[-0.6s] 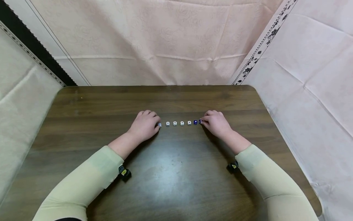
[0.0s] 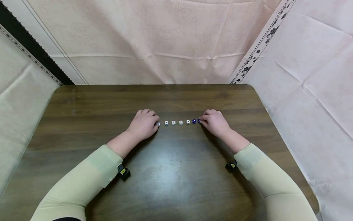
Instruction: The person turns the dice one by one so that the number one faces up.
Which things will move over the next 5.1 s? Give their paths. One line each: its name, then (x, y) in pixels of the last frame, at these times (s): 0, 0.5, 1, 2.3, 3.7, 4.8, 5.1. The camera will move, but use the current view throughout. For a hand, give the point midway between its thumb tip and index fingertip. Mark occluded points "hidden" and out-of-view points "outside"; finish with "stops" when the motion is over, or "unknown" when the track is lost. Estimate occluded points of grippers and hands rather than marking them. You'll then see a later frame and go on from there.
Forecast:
left hand: (157, 123) (158, 121) (157, 122) (157, 121) (157, 123) (148, 124) unknown

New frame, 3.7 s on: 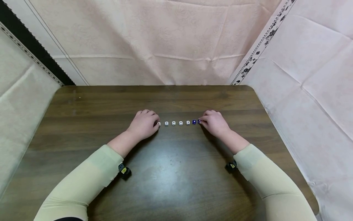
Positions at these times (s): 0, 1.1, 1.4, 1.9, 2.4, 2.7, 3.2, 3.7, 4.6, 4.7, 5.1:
left hand: (157, 123) (148, 125) unknown

